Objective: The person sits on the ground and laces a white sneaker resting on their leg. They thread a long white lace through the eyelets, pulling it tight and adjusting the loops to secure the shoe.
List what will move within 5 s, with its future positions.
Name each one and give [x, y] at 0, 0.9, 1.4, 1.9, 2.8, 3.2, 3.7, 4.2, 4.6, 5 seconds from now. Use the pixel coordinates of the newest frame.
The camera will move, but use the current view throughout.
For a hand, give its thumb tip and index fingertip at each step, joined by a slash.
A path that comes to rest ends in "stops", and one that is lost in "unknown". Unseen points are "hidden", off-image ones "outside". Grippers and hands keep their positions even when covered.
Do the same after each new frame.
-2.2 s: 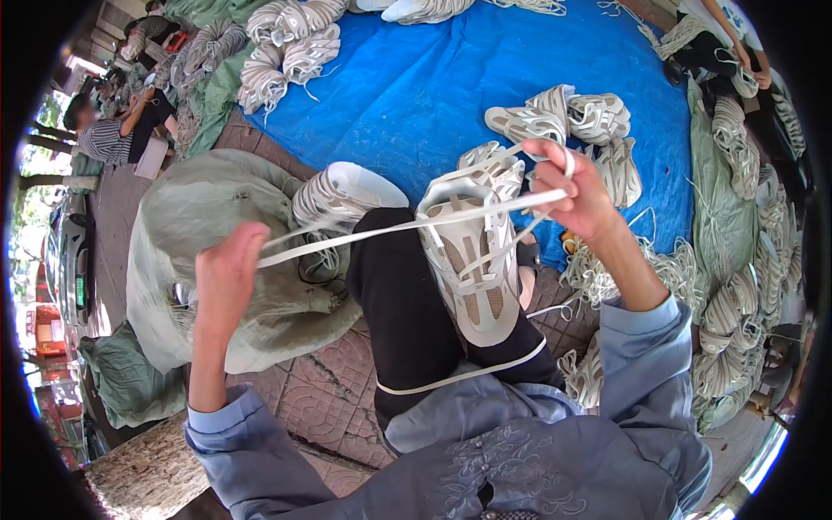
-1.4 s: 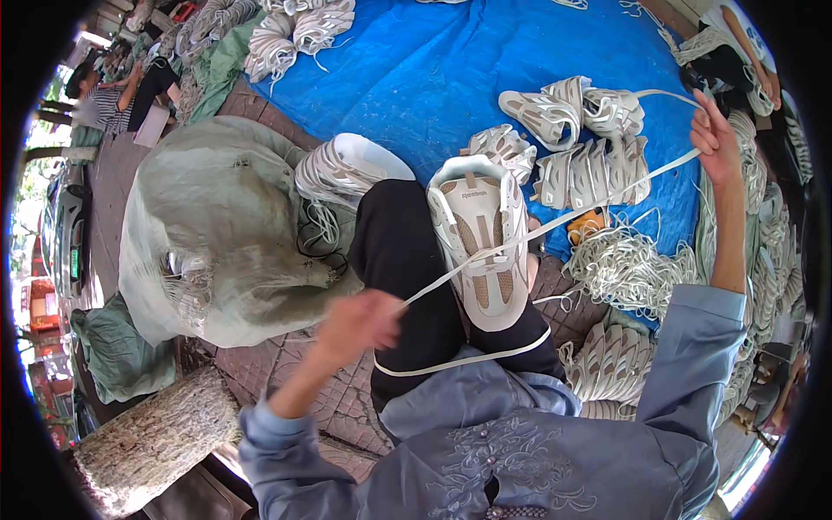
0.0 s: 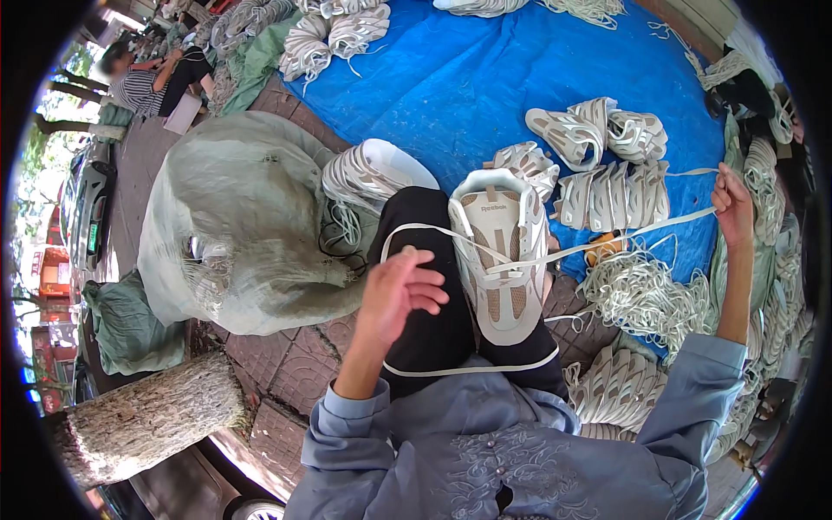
long white shoelace: [504, 265] [498, 269] [503, 288] [502, 277] [479, 281] [481, 283] [478, 284] [485, 286] [468, 292] [464, 290]
left hand: [406, 248]/[430, 257] [156, 244]/[162, 241] [101, 297]/[107, 289] [86, 298]/[88, 292] [462, 277]/[460, 277] [466, 283]/[463, 285] [463, 278]/[462, 276] [463, 284]/[466, 273] [460, 275]/[457, 278] [458, 278]/[460, 280]
right hand: [729, 174]/[719, 163] [781, 183]/[775, 169] unknown

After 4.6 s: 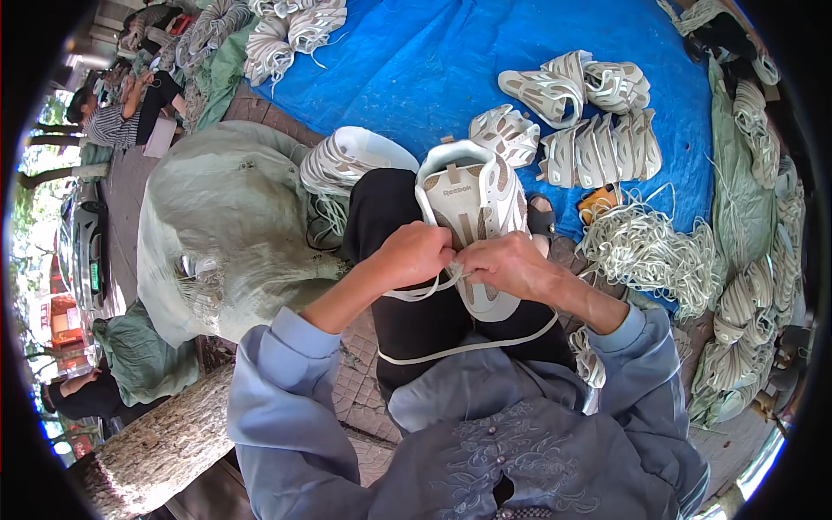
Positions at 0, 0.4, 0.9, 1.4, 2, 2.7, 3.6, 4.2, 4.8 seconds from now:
long white shoelace: [455, 269] [450, 268] [456, 269] [458, 267] [490, 256] [495, 257] [468, 238] [476, 225] [471, 233]
left hand: [445, 253]/[442, 255] [443, 256]/[445, 257] [447, 249]/[441, 248] [460, 226]/[453, 230] [478, 237]/[477, 233] [489, 236]/[489, 238] [370, 196]/[380, 192] [181, 234]/[181, 233] [430, 245]/[427, 230]
right hand: [473, 274]/[470, 268] [471, 263]/[474, 260] [470, 277]/[469, 271] [464, 293]/[465, 290] [507, 256]/[507, 252] [509, 249]/[517, 244] [492, 254]/[481, 224] [678, 82]/[668, 78] [551, 206]/[544, 188]

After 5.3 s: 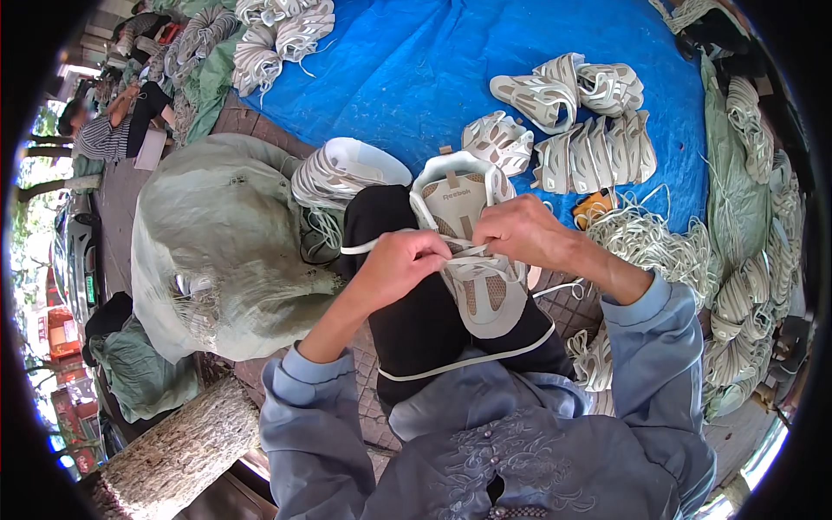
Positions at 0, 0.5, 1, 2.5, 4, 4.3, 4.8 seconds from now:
left hand: [441, 258]/[440, 256] [461, 278]/[463, 268] [449, 283]/[454, 273] [450, 266]/[455, 257] [448, 269]/[450, 273] [455, 278]/[453, 272] [454, 275]/[446, 269]
right hand: [496, 244]/[491, 242] [498, 232]/[491, 233] [493, 230]/[484, 231] [502, 218]/[505, 215] [513, 215]/[504, 217] [503, 197]/[499, 206] [480, 212]/[481, 219]

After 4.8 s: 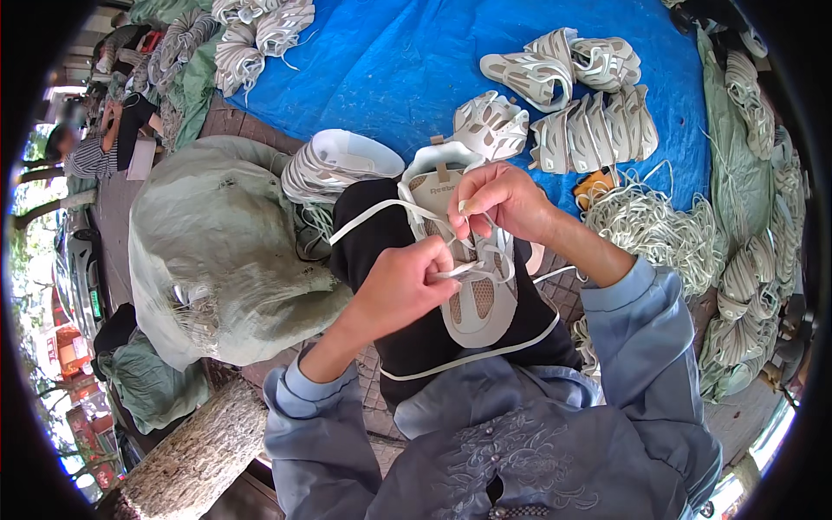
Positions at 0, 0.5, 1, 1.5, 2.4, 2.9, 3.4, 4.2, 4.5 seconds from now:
white and beige sneaker: [462, 242] [466, 239] [464, 237] [470, 227] [466, 233] stops
long white shoelace: [468, 252] [468, 247] [469, 244] [471, 230] [471, 233] [475, 242] [473, 236] [469, 235] [459, 228]
left hand: [450, 272]/[440, 267] [440, 260]/[442, 251] [450, 244]/[446, 252] [451, 242]/[451, 224] [439, 226]/[443, 206] [443, 225]/[440, 218] [450, 236]/[449, 220] [448, 245]/[456, 238] [453, 246]/[452, 244]
right hand: [472, 205]/[475, 211] [476, 200]/[474, 208] [477, 193]/[475, 201] [515, 159]/[507, 169] [522, 168]/[523, 159] [529, 266]/[524, 254] [506, 228]/[504, 224] [483, 249]/[470, 230] [484, 260]/[477, 248]

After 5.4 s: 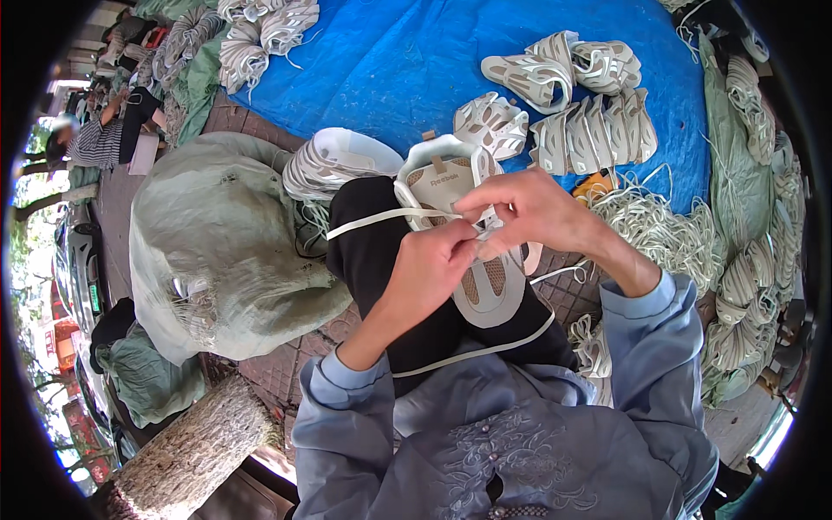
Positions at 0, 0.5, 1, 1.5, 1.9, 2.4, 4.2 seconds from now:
long white shoelace: [473, 226] [470, 226] [470, 232] [449, 239] [457, 243] [464, 239] [443, 247]
left hand: [473, 240]/[470, 237] [463, 248]/[465, 240] [426, 217]/[422, 216] [304, 227]/[300, 231] [265, 257]/[267, 242] [437, 236]/[433, 232] [121, 334]/[120, 332]
right hand: [491, 248]/[469, 216] [513, 264]/[507, 253] [518, 242]/[525, 232] [490, 241]/[486, 237] [518, 220]/[515, 210] [531, 190]/[526, 192] unknown

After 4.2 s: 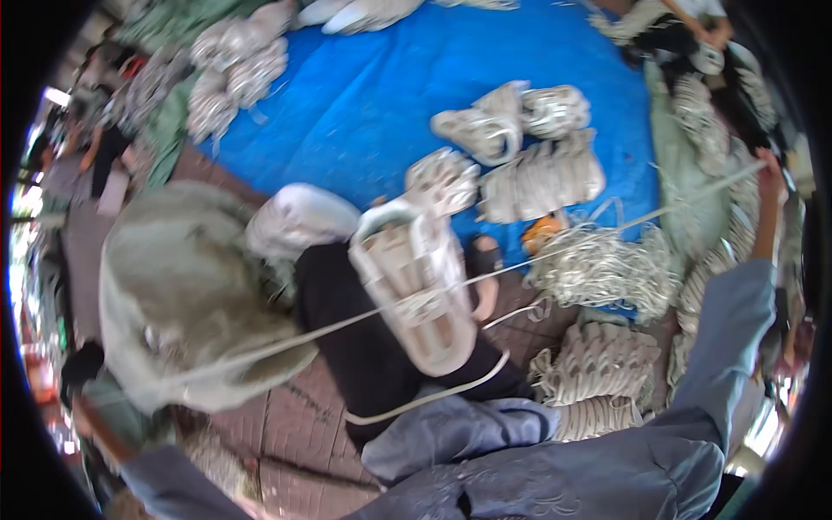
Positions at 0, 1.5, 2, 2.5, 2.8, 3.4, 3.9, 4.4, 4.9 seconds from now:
white and beige sneaker: [415, 286] [450, 268] [457, 258] [474, 222] [467, 215] [454, 219] [451, 227] [450, 240] [446, 259]
long white shoelace: [419, 302] [415, 302] [422, 306] [445, 283] [445, 276] [448, 278] [420, 297] [416, 313] [427, 313]
left hand: [88, 354]/[87, 351] [392, 300]/[394, 301] [406, 306]/[408, 292] [435, 290]/[424, 280] [424, 279]/[423, 266] [427, 282]/[420, 274] [414, 282]/[413, 287] [415, 299]/[407, 300] [418, 262]/[408, 257]
right hand: [779, 172]/[774, 166] [427, 297]/[423, 297] [435, 296]/[429, 295] [449, 267]/[448, 266] [448, 257]/[447, 256] [443, 271]/[445, 270] [438, 293]/[436, 289] [432, 319]/[426, 310] [439, 309]/[435, 304]

